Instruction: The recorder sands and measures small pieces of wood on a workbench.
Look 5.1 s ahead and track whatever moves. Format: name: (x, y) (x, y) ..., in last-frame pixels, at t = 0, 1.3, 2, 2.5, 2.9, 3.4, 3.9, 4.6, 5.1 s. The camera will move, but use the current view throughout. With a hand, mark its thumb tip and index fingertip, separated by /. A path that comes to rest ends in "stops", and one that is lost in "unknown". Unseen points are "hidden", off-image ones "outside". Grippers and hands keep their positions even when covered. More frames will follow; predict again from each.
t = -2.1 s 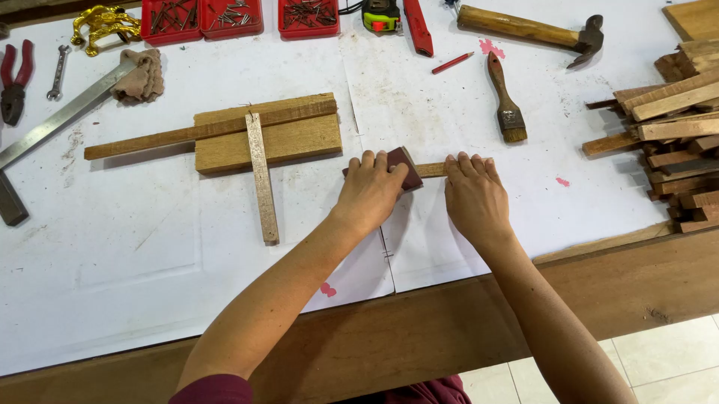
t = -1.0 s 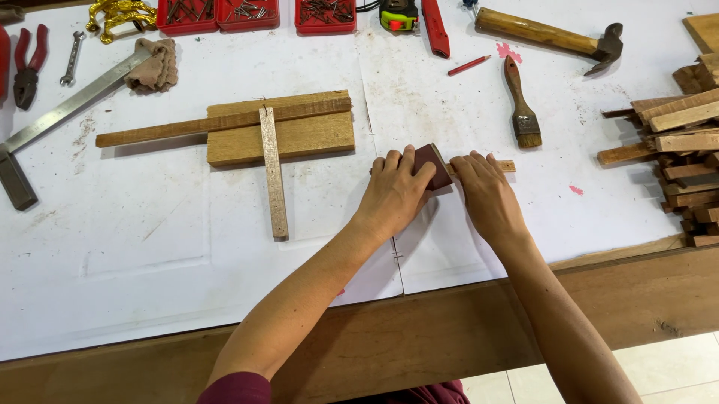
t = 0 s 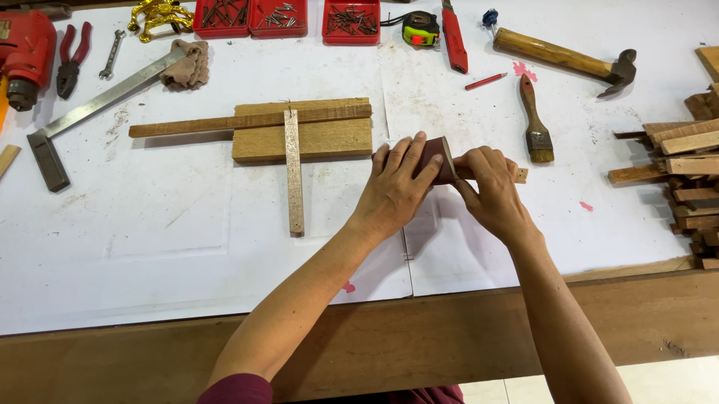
maroon sandpaper block: (425, 164) (316, 177) (268, 178) (256, 169) (234, 158) (214, 158) (191, 160) (126, 172) (90, 187)
short wooden strip with end holes: (458, 172) (367, 169) (321, 167) (288, 165) (263, 156) (243, 152) (216, 149) (169, 154) (126, 170)
left hand: (429, 182)/(438, 157) (333, 195)/(328, 177) (283, 196)/(278, 175) (278, 193)/(270, 164) (264, 182)/(258, 157) (239, 181)/(228, 153) (209, 188)/(181, 148) (148, 196)/(130, 158) (94, 199)/(84, 180)
right hand: (454, 179)/(458, 171) (375, 173)/(364, 155) (331, 171)/(317, 152) (290, 170)/(276, 147) (269, 163)/(247, 135) (254, 161)/(226, 142) (230, 156)/(197, 141) (181, 158)/(156, 137) (135, 177)/(109, 158)

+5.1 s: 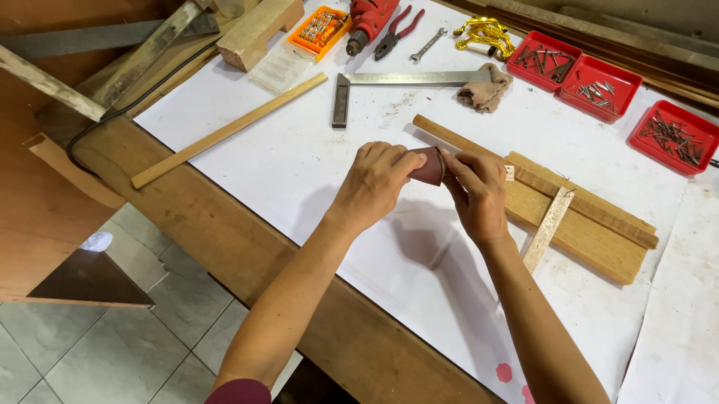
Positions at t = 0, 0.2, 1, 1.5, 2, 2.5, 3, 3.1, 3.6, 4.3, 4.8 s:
maroon sandpaper block: (413, 165) (398, 166) (382, 172) (412, 177) (452, 181) (481, 182) (516, 197) (521, 199) (568, 216) (673, 263) outside
short wooden strip with end holes: (444, 167) (434, 169) (412, 171) (432, 175) (477, 181) (512, 185) (545, 201) (549, 203) (581, 218) (620, 239) (669, 271)
left hand: (404, 173)/(418, 160) (391, 174)/(402, 160) (372, 179)/(383, 167) (401, 175)/(411, 171) (454, 190)/(453, 171) (474, 203)/(470, 156) (497, 221)/(501, 161) (502, 223)/(503, 162) (514, 232)/(537, 183) (581, 238)/(590, 221) (632, 268)/(653, 254)
right hand: (442, 175)/(443, 152) (436, 176)/(440, 159) (411, 182)/(406, 154) (434, 185)/(423, 157) (469, 187)/(466, 166) (508, 190)/(499, 170) (539, 200)/(537, 184) (546, 205)/(544, 189) (605, 226)/(593, 199) (713, 271)/(707, 252) outside

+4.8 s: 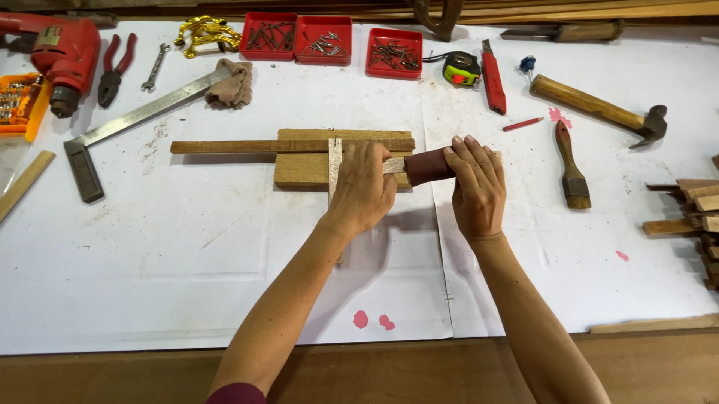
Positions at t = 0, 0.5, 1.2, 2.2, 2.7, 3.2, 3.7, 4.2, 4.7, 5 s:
maroon sandpaper block: (437, 165) (478, 172) (477, 176) (445, 170) (408, 174) (376, 176) (322, 185) (274, 195) (223, 210) (180, 224)
short wooden strip with end holes: (402, 165) (442, 168) (468, 174) (476, 174) (440, 175) (404, 173) (352, 177) (309, 183) (255, 195) (207, 207)
left hand: (384, 177)/(387, 160) (425, 175)/(427, 163) (465, 166)/(445, 163) (442, 185)/(447, 165) (403, 187)/(405, 174) (371, 188)/(371, 176) (318, 199)/(318, 188) (272, 210)/(269, 199) (226, 229)/(219, 213) (183, 243)/(175, 230)
right hand: (460, 162)/(448, 151) (503, 170)/(493, 158) (498, 189)/(500, 157) (486, 179)/(500, 161) (453, 175)/(458, 176) (410, 173)/(408, 170) (375, 175)/(355, 169) (335, 178)/(312, 172) (278, 188)/(251, 186) (231, 209)/(200, 203)

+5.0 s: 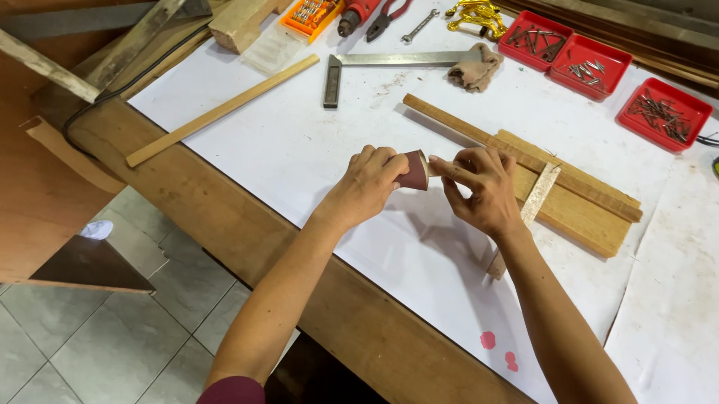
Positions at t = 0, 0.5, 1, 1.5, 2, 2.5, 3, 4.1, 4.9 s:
maroon sandpaper block: (404, 169) (344, 160) (270, 149) (215, 125) (212, 113) (222, 114) (249, 109) (442, 140) (675, 233)
short wooden strip with end holes: (433, 168) (380, 155) (314, 141) (263, 119) (261, 117) (266, 122) hidden (258, 122) (258, 122)
left hand: (395, 185)/(401, 173) (345, 177)/(347, 162) (283, 168)/(279, 151) (232, 148)/(226, 128) (229, 139)/(227, 110) (234, 135)/(229, 108) (273, 140)/(259, 97) (432, 171)/(449, 126) (623, 248)/(675, 212)
right hand: (447, 180)/(432, 162) (396, 167)/(371, 151) (332, 149)/(300, 137) (279, 120)/(248, 112) (271, 120)/(243, 104) (279, 122)/(253, 107) (290, 121)/(268, 94) (457, 165)/(456, 119) (650, 254)/(694, 211)

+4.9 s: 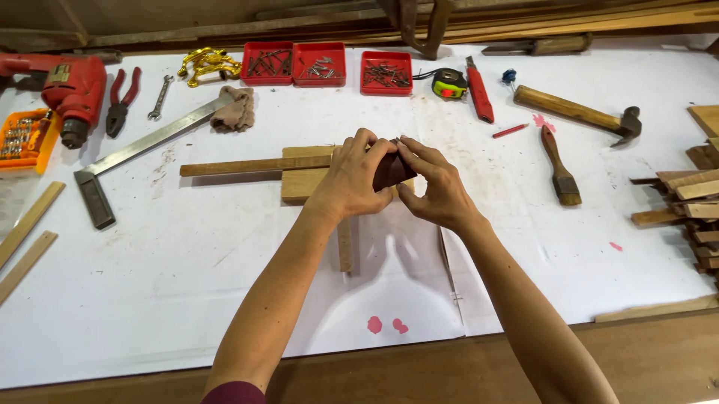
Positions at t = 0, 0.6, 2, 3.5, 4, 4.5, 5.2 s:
maroon sandpaper block: (388, 169) (493, 159) (529, 152) (514, 156) stops
left hand: (387, 194)/(393, 150) (480, 178)/(500, 143) (519, 162)/(530, 138) (359, 219)/(361, 202) (335, 226)/(335, 216) (338, 217)/(336, 212) (389, 188)/(393, 172)
right hand: (402, 187)/(399, 145) (498, 179)/(508, 139) (530, 166)/(541, 133) (365, 225)/(363, 194) (341, 235)/(335, 210) (345, 223)/(338, 203) (396, 191)/(395, 162)

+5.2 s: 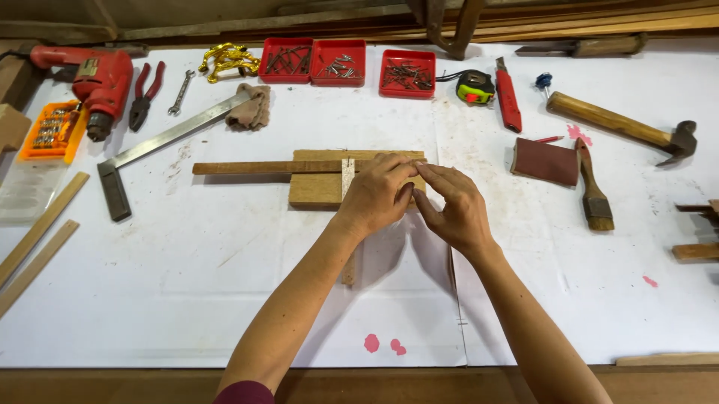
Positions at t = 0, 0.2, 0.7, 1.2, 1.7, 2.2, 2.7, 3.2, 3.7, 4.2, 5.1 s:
metal try square: (171, 135) (171, 135) (171, 135) (171, 135) (171, 135) (171, 135) (171, 135) (170, 150) (149, 146) (186, 158) (285, 238)
left hand: (409, 188)/(415, 172) (437, 178)/(444, 162) (472, 170)/(479, 159) (490, 176)/(496, 165) (370, 179)/(372, 162) (207, 198)/(203, 180) (144, 172)/(138, 157) (161, 164)/(167, 145) (134, 170)/(146, 140) (189, 174)/(182, 148) (272, 244)/(279, 231)
right hand: (416, 193)/(418, 163) (446, 182)/(449, 153) (480, 179)/(486, 149) (495, 185)/(504, 151) (379, 186)/(375, 153) (218, 201)/(193, 169) (150, 171)/(128, 149) (185, 155)/(167, 145) (169, 149)/(146, 137) (214, 163)/(181, 140) (301, 247)/(294, 229)

